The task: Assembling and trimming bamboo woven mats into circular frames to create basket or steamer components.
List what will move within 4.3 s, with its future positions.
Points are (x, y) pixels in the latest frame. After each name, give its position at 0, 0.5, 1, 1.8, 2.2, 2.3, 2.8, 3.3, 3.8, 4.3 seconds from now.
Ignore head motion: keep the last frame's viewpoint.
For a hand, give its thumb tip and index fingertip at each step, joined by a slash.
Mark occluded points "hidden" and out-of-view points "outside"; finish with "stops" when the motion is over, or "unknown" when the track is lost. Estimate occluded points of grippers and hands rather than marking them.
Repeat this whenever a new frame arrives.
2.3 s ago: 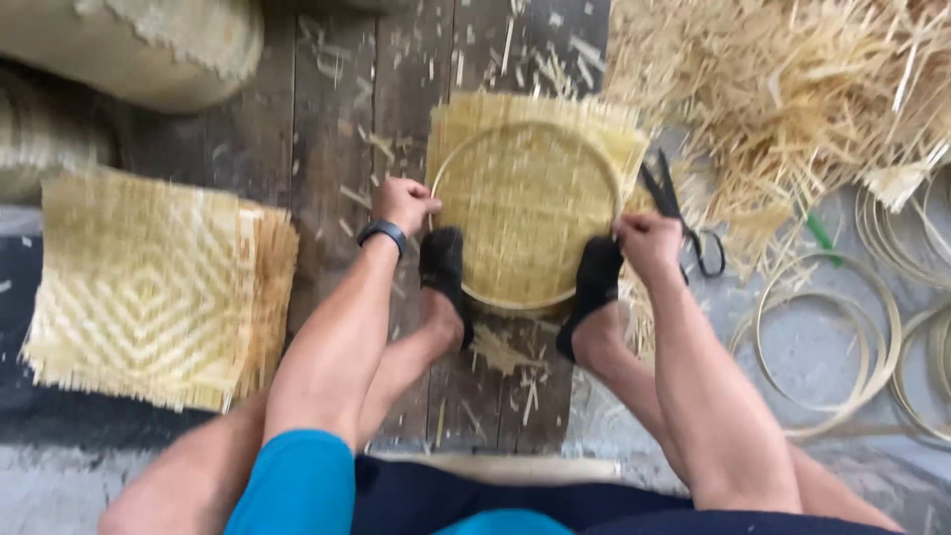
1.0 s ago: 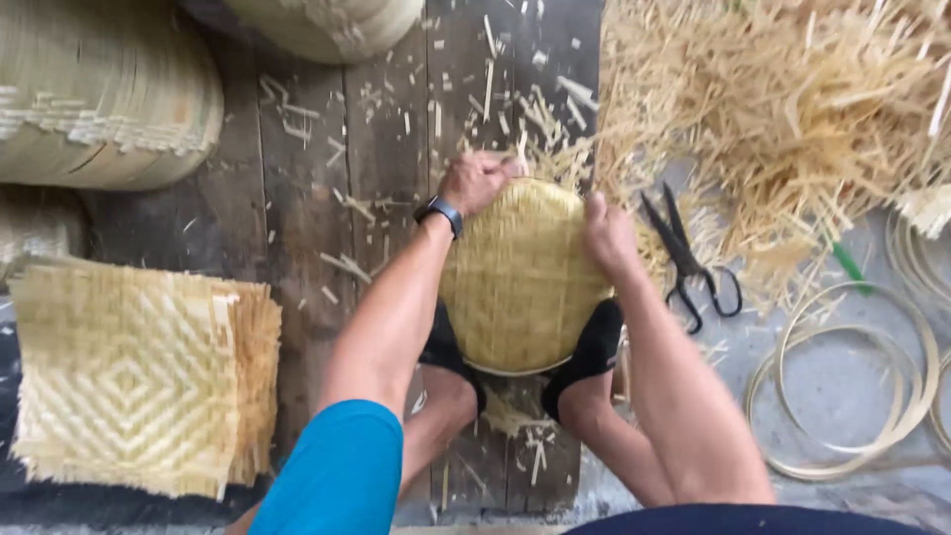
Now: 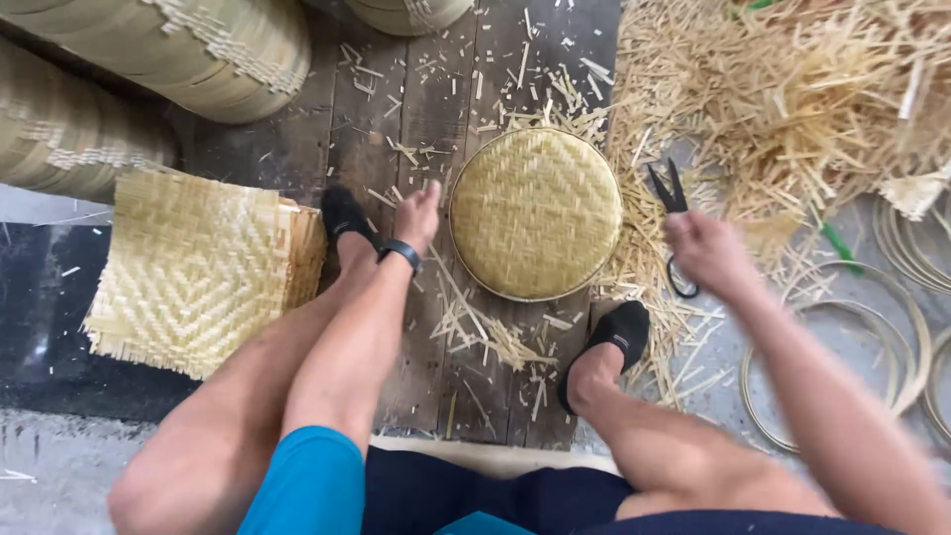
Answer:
large black scissors: (678, 226) (686, 192) (686, 192) (678, 207) (683, 210) (690, 194) (689, 189) (698, 196) (692, 198) (688, 207)
round wooden mold with handle frame: hidden (566, 169) (531, 243) (536, 229) (547, 238) (550, 241) (555, 245) (537, 244) stops
woven bamboo mat: (535, 213) (569, 190) (534, 243) (536, 229) (548, 238) (552, 241) (555, 246) (537, 244) stops
thin bamboo hoop: (535, 215) (569, 192) (532, 243) (536, 229) (548, 238) (552, 241) (555, 246) (537, 244) stops
left hand: (433, 178)/(433, 197) (417, 162)/(437, 155) (492, 165)/(474, 134) (575, 221)/(509, 172) (602, 259)/(525, 202) (606, 265)/(528, 204) (587, 291)/(544, 200) (591, 264)/(540, 202) (570, 292)/(570, 212) (543, 309)/(580, 240)
right hand: (668, 217)/(674, 227) (697, 189)/(649, 182) (642, 242)/(656, 236) (639, 287)/(670, 284) (654, 273)/(679, 268) (648, 259)/(684, 243) (649, 244)/(684, 229) (655, 251)/(690, 246) (652, 254)/(676, 246) (651, 247)/(678, 247)

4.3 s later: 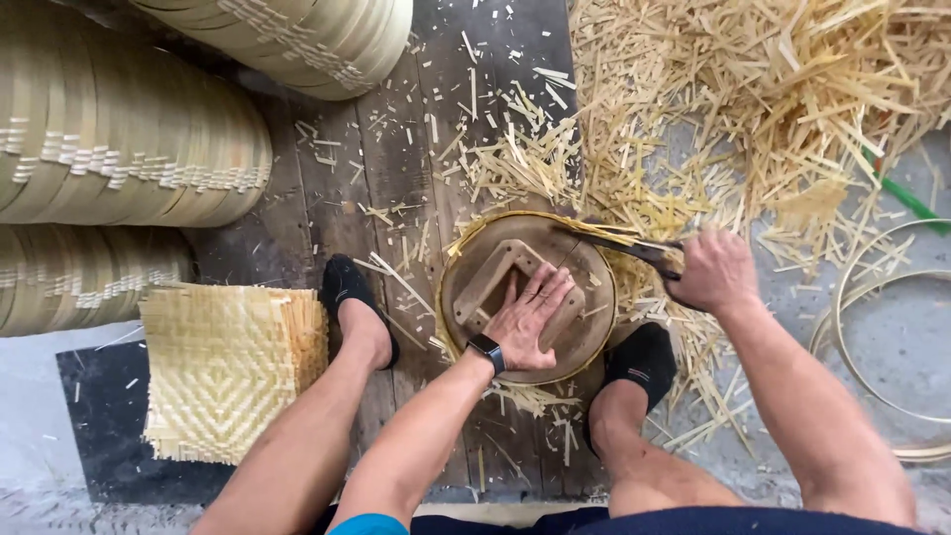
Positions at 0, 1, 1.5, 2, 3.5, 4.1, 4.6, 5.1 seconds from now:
large black scissors: (645, 251) (604, 254) (619, 253) (613, 253) (612, 254) (626, 247) (604, 239) (583, 239)
round wooden mold with handle frame: (528, 296) (494, 299) (517, 303) (516, 300) (515, 300) (512, 298) (513, 302) (518, 308)
woven bamboo mat: (528, 296) (494, 299) (517, 303) (516, 300) (515, 300) (512, 298) (513, 302) (518, 308)
thin bamboo hoop: (528, 296) (494, 299) (517, 303) (516, 300) (515, 300) (512, 298) (513, 302) (518, 308)
left hand: (550, 357)/(569, 279) (564, 355)/(581, 342) (560, 342)/(512, 251) (557, 340)/(528, 255) (551, 350)/(556, 276) (526, 360)/(563, 313) (512, 368)/(565, 330) (512, 381)/(569, 347)
right hand: (662, 261)/(696, 252) (657, 279)/(678, 266) (665, 257)/(687, 250) (653, 270)/(676, 255) (634, 275)/(672, 264) (660, 266)/(679, 258) (639, 253)/(668, 254) (622, 253)/(646, 225)

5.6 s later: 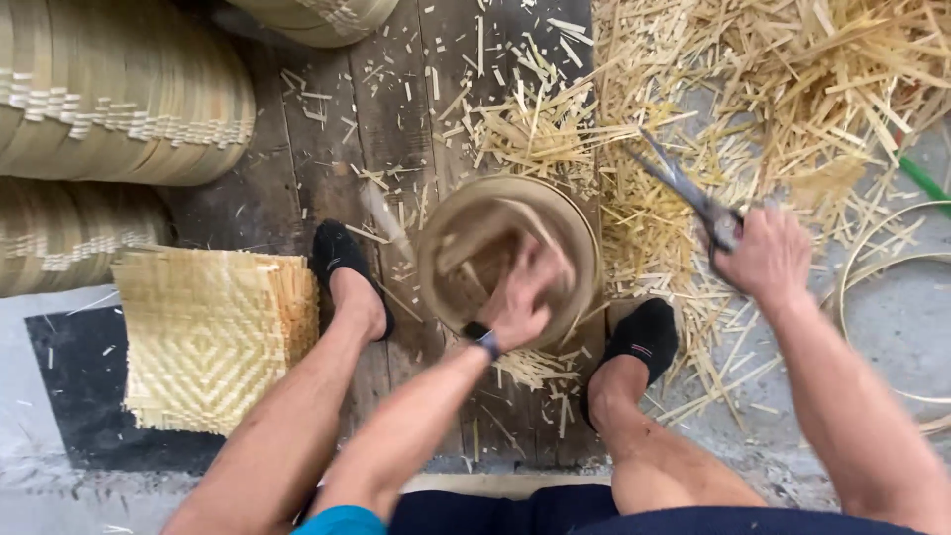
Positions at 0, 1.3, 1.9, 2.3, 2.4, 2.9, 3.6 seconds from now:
round wooden mold with handle frame: (507, 265) (527, 273) (527, 273) (505, 251) (505, 238) (515, 234) (599, 268)
woven bamboo mat: (507, 265) (527, 280) (527, 268) (510, 249) (511, 235) (523, 230) (517, 179)
thin bamboo hoop: (508, 265) (528, 280) (528, 268) (510, 249) (511, 235) (521, 230) (516, 172)
left hand: (541, 316)/(577, 276) (559, 188)/(553, 188) (458, 222)/(456, 217) (436, 271)/(429, 265) (443, 301)/(440, 288) (459, 304)/(460, 295) (472, 233)/(458, 198)
right hand: (701, 234)/(745, 238) (613, 261)/(618, 264) (606, 293)/(615, 289) (600, 270)/(601, 267) (591, 274)/(591, 274) (597, 273)/(600, 279) (638, 214)/(589, 208)

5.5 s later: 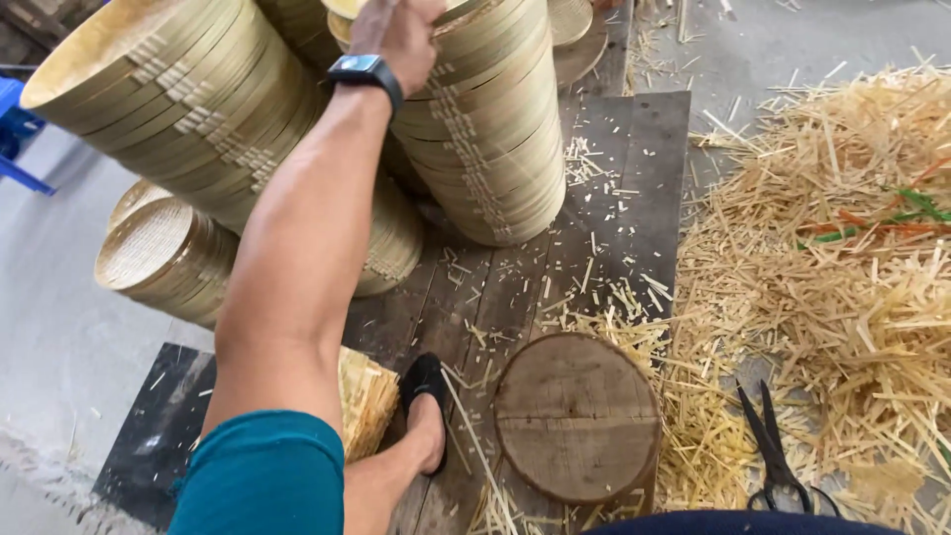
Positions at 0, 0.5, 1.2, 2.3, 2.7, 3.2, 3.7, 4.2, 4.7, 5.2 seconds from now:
woven bamboo mat: (357, 398) (357, 398) (268, 413) (582, 403) (586, 396) (628, 400) (580, 402) (594, 388) stops
thin bamboo hoop: outside outside outside outside outside outside outside outside (730, 458) (665, 350)
left hand: (424, 27)/(439, 8) (425, 61)/(429, 59) (303, 440)/(300, 441) (503, 379)/(489, 383) (510, 374)/(497, 375) (565, 436)/(558, 436) (521, 389)/(508, 370) (561, 357)/(529, 315) (590, 337)/(608, 368) (538, 336)/(543, 369)

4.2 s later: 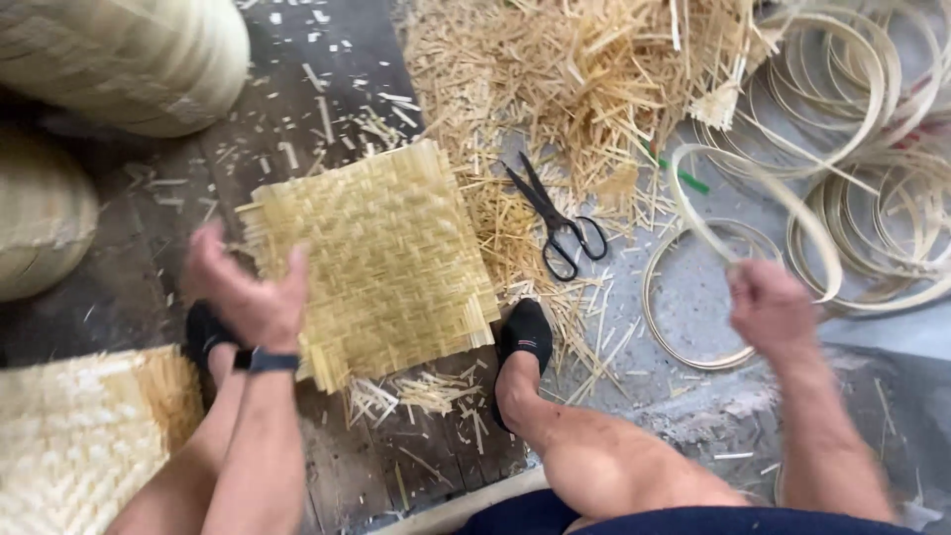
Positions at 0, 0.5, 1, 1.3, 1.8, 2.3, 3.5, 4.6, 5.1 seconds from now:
thin bamboo hoop: (755, 226) (473, 251) (373, 178) (414, 264) (404, 258) (405, 271) (377, 246) (385, 250) (389, 257)
left hand: (302, 248)/(225, 227) (288, 215)/(334, 235) (242, 247)/(274, 280) (261, 205)/(297, 233) (232, 207)/(241, 251) (264, 208)/(258, 249) (284, 271)/(274, 261) (307, 286)/(298, 281) (306, 266)/(283, 247)
right hand: (743, 276)/(738, 283) (580, 112)/(564, 160) (503, 120)/(483, 147) (506, 134)/(489, 165) (512, 153)/(532, 203) (518, 165)/(539, 206) (457, 217)/(457, 197) (457, 217)/(466, 208) (444, 246)/(444, 221)

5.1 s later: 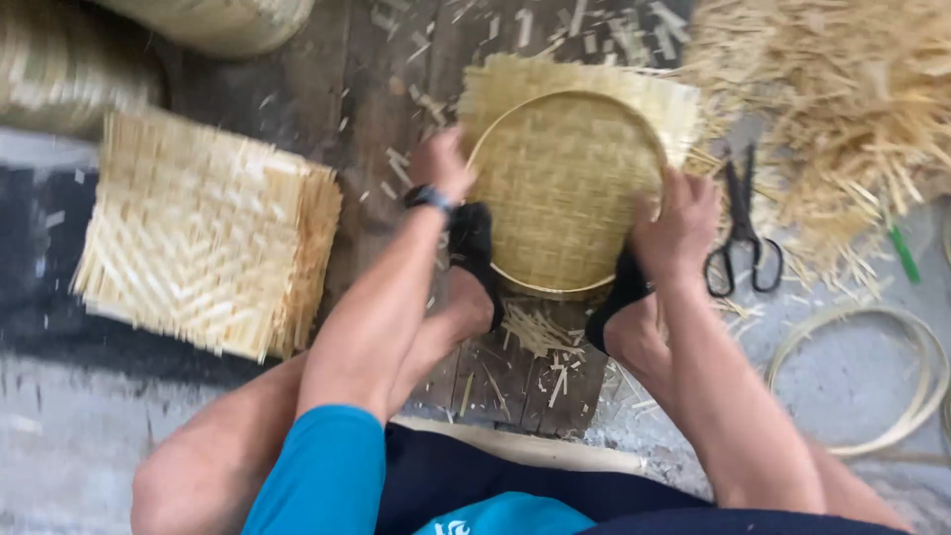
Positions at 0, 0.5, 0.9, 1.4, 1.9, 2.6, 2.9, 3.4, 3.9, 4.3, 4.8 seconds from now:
large black scissors: (741, 230) (741, 230) (741, 230) (741, 230) (741, 230) (741, 230) (741, 230) (696, 252) (660, 230) (663, 218) (661, 258)
round wooden mold with handle frame: hidden hidden hidden hidden hidden (590, 153) (587, 226) (547, 235) (555, 232) (558, 235) (558, 242)
woven bamboo mat: (572, 178) (585, 211) (555, 215) (547, 214) (543, 174) (566, 170) (584, 226) (547, 235) (552, 232) (557, 235) (557, 243)
thin bamboo hoop: (566, 192) (582, 222) (556, 222) (547, 218) (543, 177) (563, 177) (584, 226) (547, 235) (552, 232) (557, 235) (557, 243)
left hand: (480, 160)/(468, 131) (588, 102)/(594, 97) (569, 123)/(558, 134) (500, 111)/(493, 136) (415, 129)/(403, 131) (437, 143)/(466, 137) (485, 155)/(507, 159) (589, 197)/(506, 185) (609, 249)/(582, 185) (604, 264)/(595, 193) (597, 278)/(610, 211)
right hand: (631, 209)/(647, 184) (519, 282)/(528, 236) (598, 117)/(602, 127) (639, 144)/(629, 184) (789, 165)/(804, 196) (747, 196)/(698, 200) (716, 220)/(687, 220) (680, 295)/(701, 282) (664, 264)/(698, 259) (668, 246)/(706, 241) (666, 283)/(700, 276)

